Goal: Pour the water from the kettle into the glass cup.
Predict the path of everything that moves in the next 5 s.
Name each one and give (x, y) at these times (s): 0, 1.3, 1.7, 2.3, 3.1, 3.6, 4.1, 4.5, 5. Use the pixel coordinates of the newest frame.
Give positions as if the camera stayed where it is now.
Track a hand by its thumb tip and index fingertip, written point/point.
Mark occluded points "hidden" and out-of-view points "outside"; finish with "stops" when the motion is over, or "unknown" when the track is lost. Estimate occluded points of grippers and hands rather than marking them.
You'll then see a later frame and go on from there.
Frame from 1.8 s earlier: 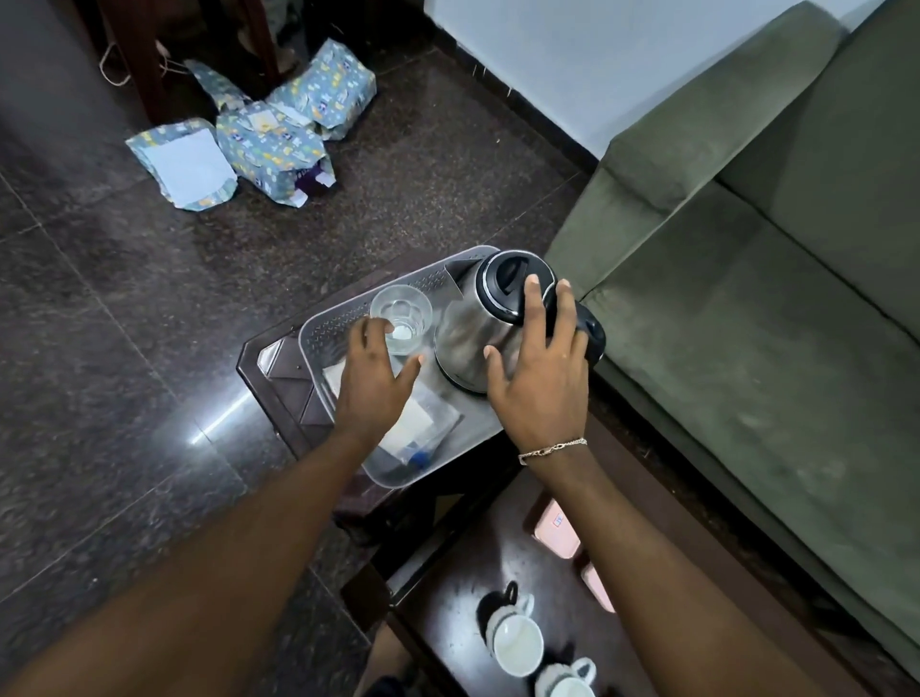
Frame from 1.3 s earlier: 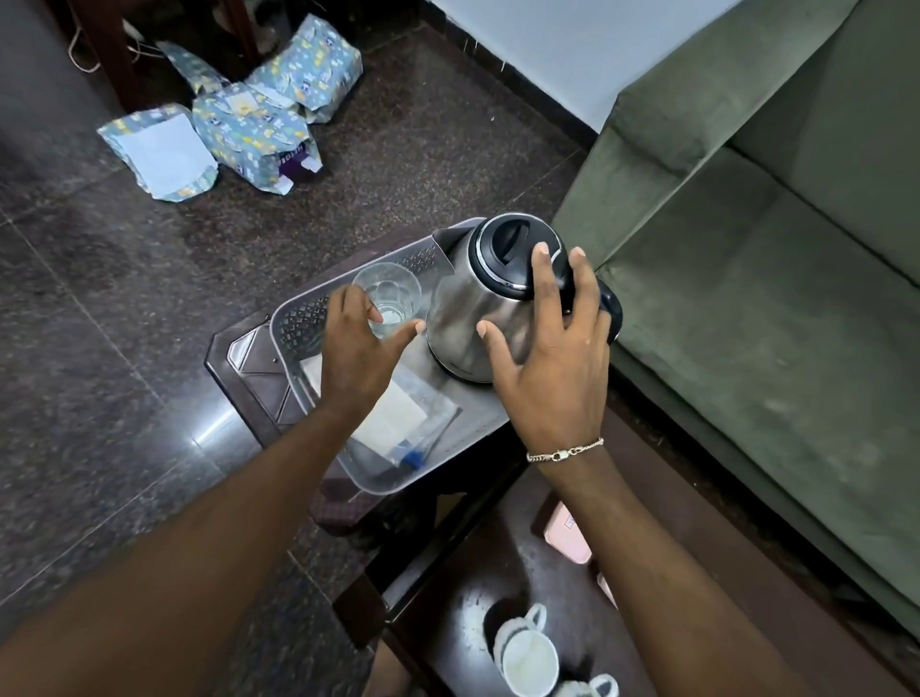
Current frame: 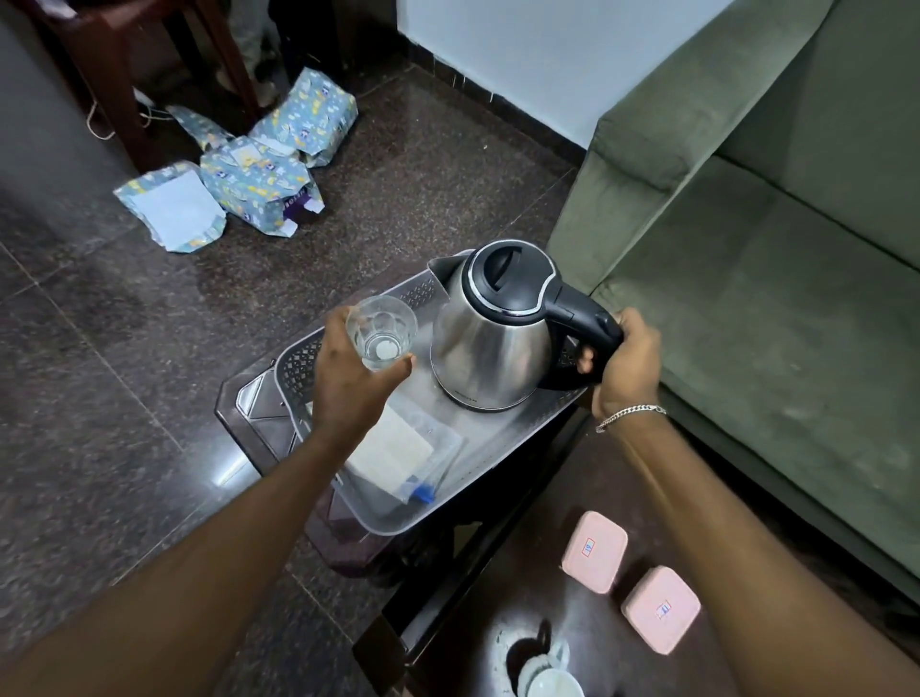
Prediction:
steel electric kettle: (499, 325) outside outside outside outside outside outside outside outside
clear drinking glass: (381, 333) (790, 686) outside outside outside outside outside stops
left hand: (412, 360)/(362, 319) outside/(792, 660) outside/(778, 696) outside outside outside outside outside outside/(740, 661)
right hand: (607, 318)/(600, 344) outside outside outside outside outside outside outside outside

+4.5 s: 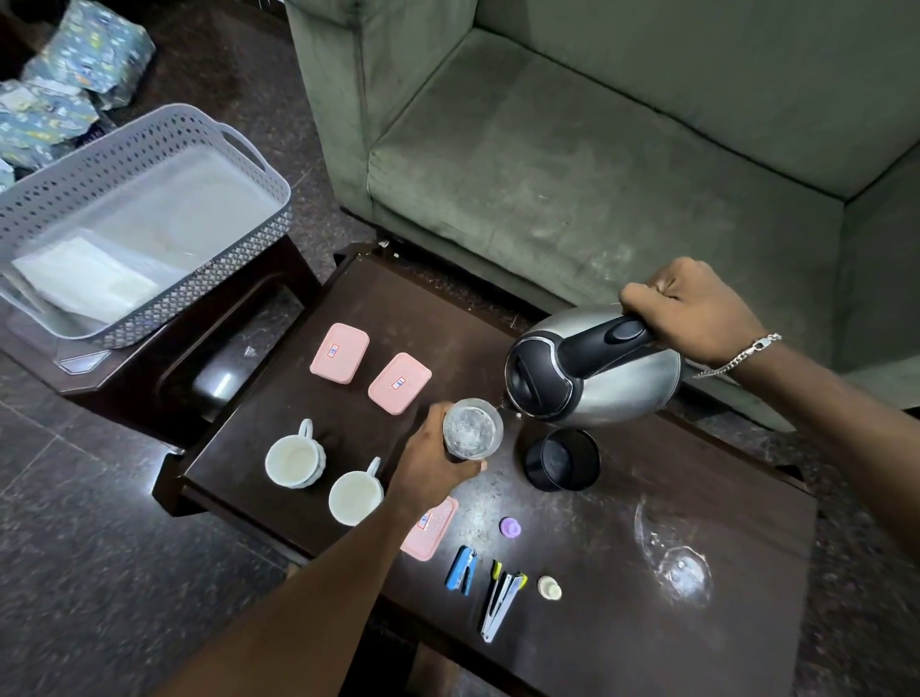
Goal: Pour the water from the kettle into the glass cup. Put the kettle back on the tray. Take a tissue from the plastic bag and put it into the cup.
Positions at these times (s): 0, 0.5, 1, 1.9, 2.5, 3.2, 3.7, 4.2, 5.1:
steel electric kettle: (586, 368) (583, 361) (482, 274) (164, 113) (186, 160) (129, 168) stops
clear zip bag with blue seal: (91, 280) (91, 280) (91, 280) (91, 280) (91, 280) (91, 280) (91, 280) outside (185, 219)
left hand: (485, 468)/(463, 417) (492, 470)/(438, 392) (459, 371)/(389, 255) (108, 154)/(60, 51) (131, 182)/(106, 101) (86, 203)/(86, 180) (52, 235)/(40, 196) outside (191, 236)/(173, 249)
right hand: (625, 295)/(674, 310) (658, 281)/(658, 319) (605, 186)/(600, 231) (237, 64)/(223, 86) (252, 130)/(233, 142) (84, 131)/(102, 152) (88, 310)/(82, 276) (31, 234)/(60, 250) (292, 234)/(345, 210)

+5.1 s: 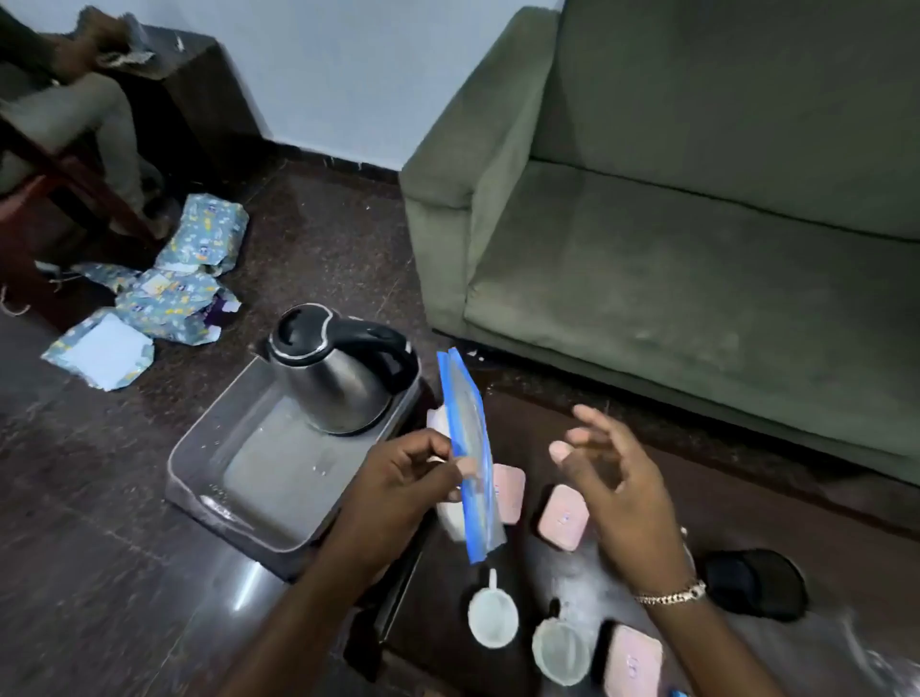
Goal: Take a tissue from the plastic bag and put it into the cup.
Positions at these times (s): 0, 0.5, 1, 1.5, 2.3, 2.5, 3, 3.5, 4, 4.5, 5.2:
clear zip bag with blue seal: (467, 454) (645, 486) (860, 541) (783, 524) (700, 508) (708, 507) (707, 509) (697, 522) (707, 537) (737, 527) (813, 557)
white tissue: hidden hidden hidden hidden (866, 555) (914, 557) outside (838, 595) (788, 580) (917, 610) hidden
left hand: (476, 469)/(455, 478) (580, 487)/(611, 464) (843, 650)/(883, 586) (764, 660)/(800, 565) (678, 535)/(685, 463) (684, 539)/(692, 471) (680, 538)/(691, 471) (676, 562)/(688, 486) (708, 547)/(709, 498) (748, 530)/(732, 499) (755, 561)/(703, 476)
right hand: (549, 449)/(574, 412) (712, 527)/(683, 508) (786, 531)/(776, 512) (754, 514)/(748, 539) (848, 545)/(853, 520) (889, 555)/(912, 538) outside (899, 619)/(864, 593) (813, 583)/(824, 573) (765, 655)/(785, 620) outside

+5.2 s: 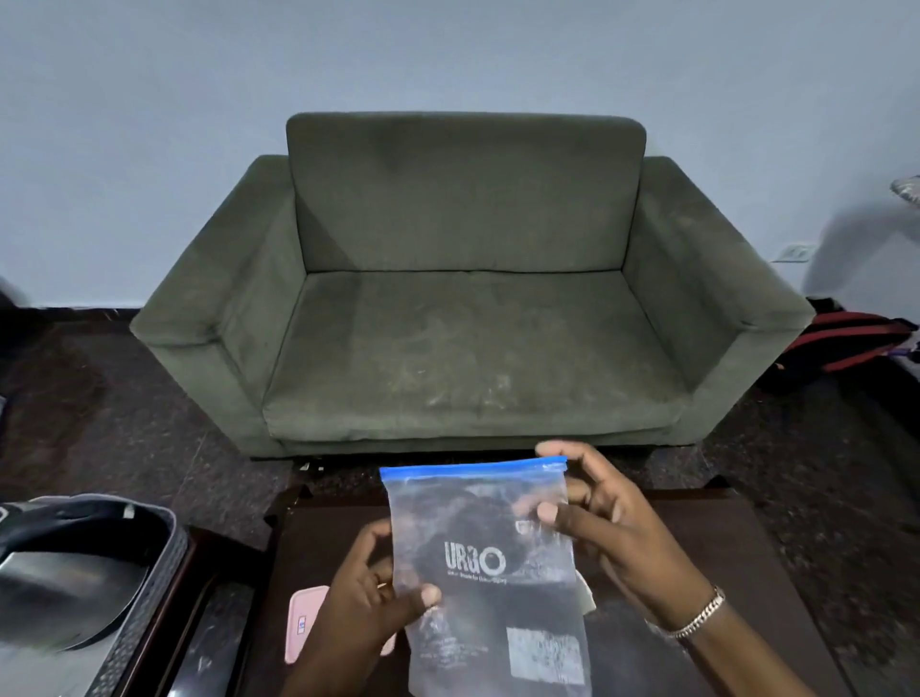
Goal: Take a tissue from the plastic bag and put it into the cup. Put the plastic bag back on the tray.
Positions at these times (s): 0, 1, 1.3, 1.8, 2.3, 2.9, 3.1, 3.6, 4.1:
clear zip bag with blue seal: (486, 575) (496, 573) (500, 589) (476, 560) (395, 579) (53, 694) outside outside outside
left hand: (444, 602)/(413, 535) (443, 566)/(440, 559) (442, 558)/(418, 568) (431, 585)/(443, 563) (351, 618)/(328, 526) outside outside outside outside/(31, 651)
right hand: (535, 510)/(535, 460) (543, 563)/(540, 545) (544, 548)/(561, 565) (511, 544)/(531, 466) (430, 590)/(413, 536) (102, 679)/(96, 655) outside/(36, 696) outside outside

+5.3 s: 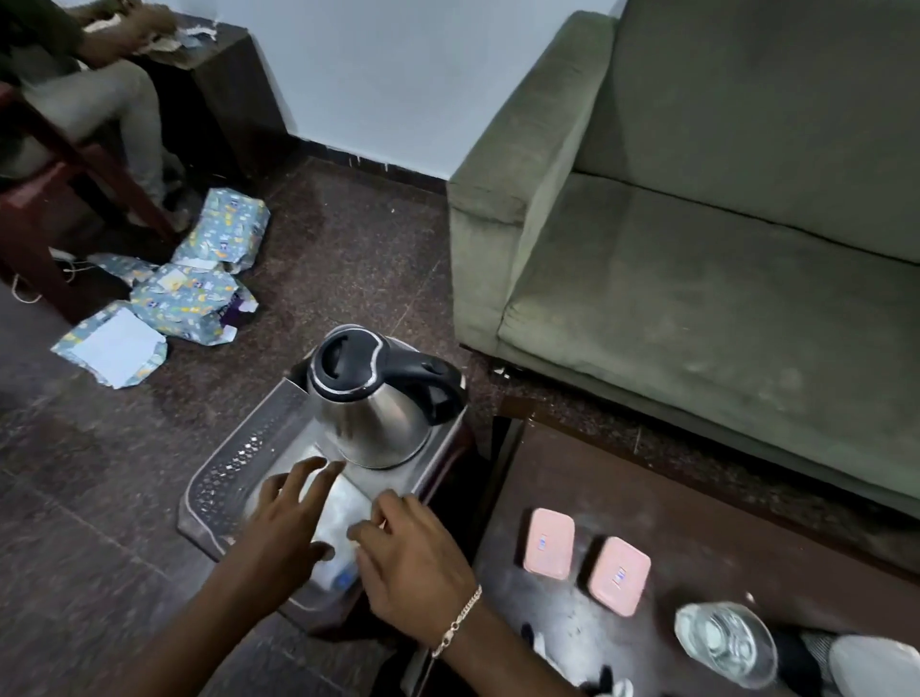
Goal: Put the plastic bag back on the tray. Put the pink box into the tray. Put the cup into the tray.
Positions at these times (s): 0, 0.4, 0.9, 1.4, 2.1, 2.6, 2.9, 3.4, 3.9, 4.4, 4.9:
small pink box: (549, 543) (549, 543) (566, 552) (398, 537) (292, 516) (286, 512) stops
small pink box: (618, 575) (618, 575) (616, 575) (492, 549) (343, 534) (341, 544) stops
white ceramic cup: hidden (548, 695) (548, 695) (548, 695) (548, 695) (548, 695) (548, 695) outside (293, 504) (291, 436) (303, 438)
white ceramic cup: hidden outside outside outside outside outside outside outside (429, 514) (380, 488) (379, 489)
left hand: (331, 567)/(339, 463) (508, 606)/(510, 515) (558, 575)/(577, 507) (386, 593)/(417, 481) (268, 560)/(321, 479) (374, 610)/(386, 518) outside/(541, 641) outside/(553, 668) (314, 538)/(299, 470) (301, 462)/(293, 412) (313, 460)/(311, 409)
right hand: (359, 542)/(360, 536) (578, 610)/(580, 586) (624, 609)/(641, 534) (476, 613)/(518, 499) (329, 572)/(372, 494) (463, 664)/(491, 582) outside/(614, 692) outside/(608, 683) (416, 556)/(430, 486) (371, 519)/(380, 466) (349, 516)/(390, 480)

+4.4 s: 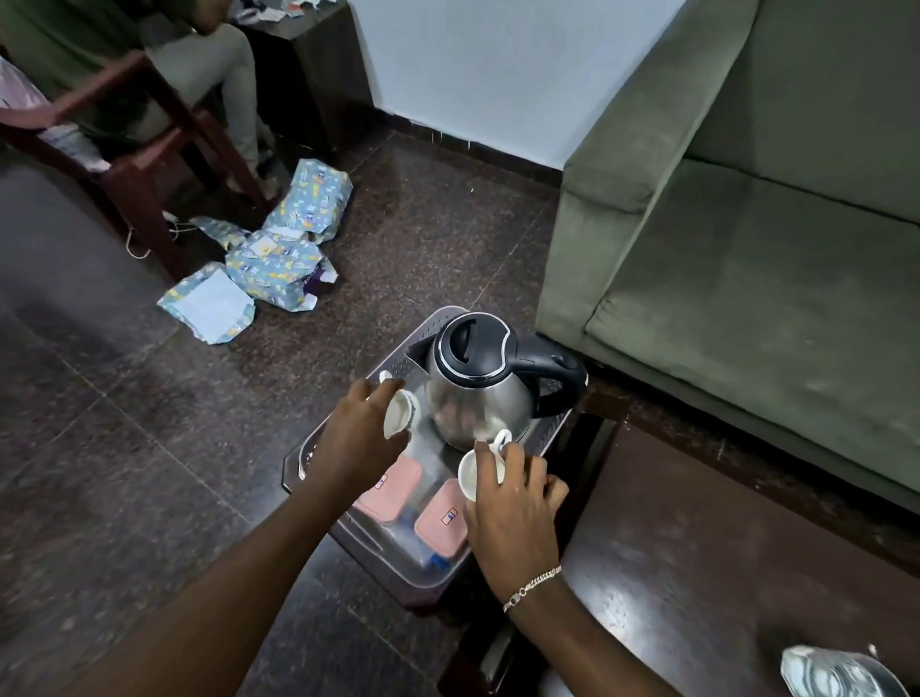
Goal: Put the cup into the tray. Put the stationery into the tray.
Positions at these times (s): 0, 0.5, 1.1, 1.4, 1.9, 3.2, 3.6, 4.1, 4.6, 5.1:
small pink box: outside outside outside outside outside (360, 449) (359, 436) (366, 446) (400, 496) hidden
bunch of yellow-capped pens: outside outside outside outside outside (489, 529) (428, 508) (435, 521) (430, 511) (430, 511)
left hand: (407, 438)/(401, 388) (413, 436)/(414, 386) (420, 442)/(412, 398) (592, 575)/(571, 547) outside (362, 491)/(369, 424) (368, 466)/(367, 422) (350, 477)/(357, 438) (612, 629)/(597, 580) outside
right hand: (474, 502)/(487, 452) (449, 496)/(491, 466) (510, 524)/(555, 481) (666, 674)/(693, 629) outside (486, 559)/(497, 521) (426, 509)/(435, 498) (433, 520)/(453, 497) outside outside

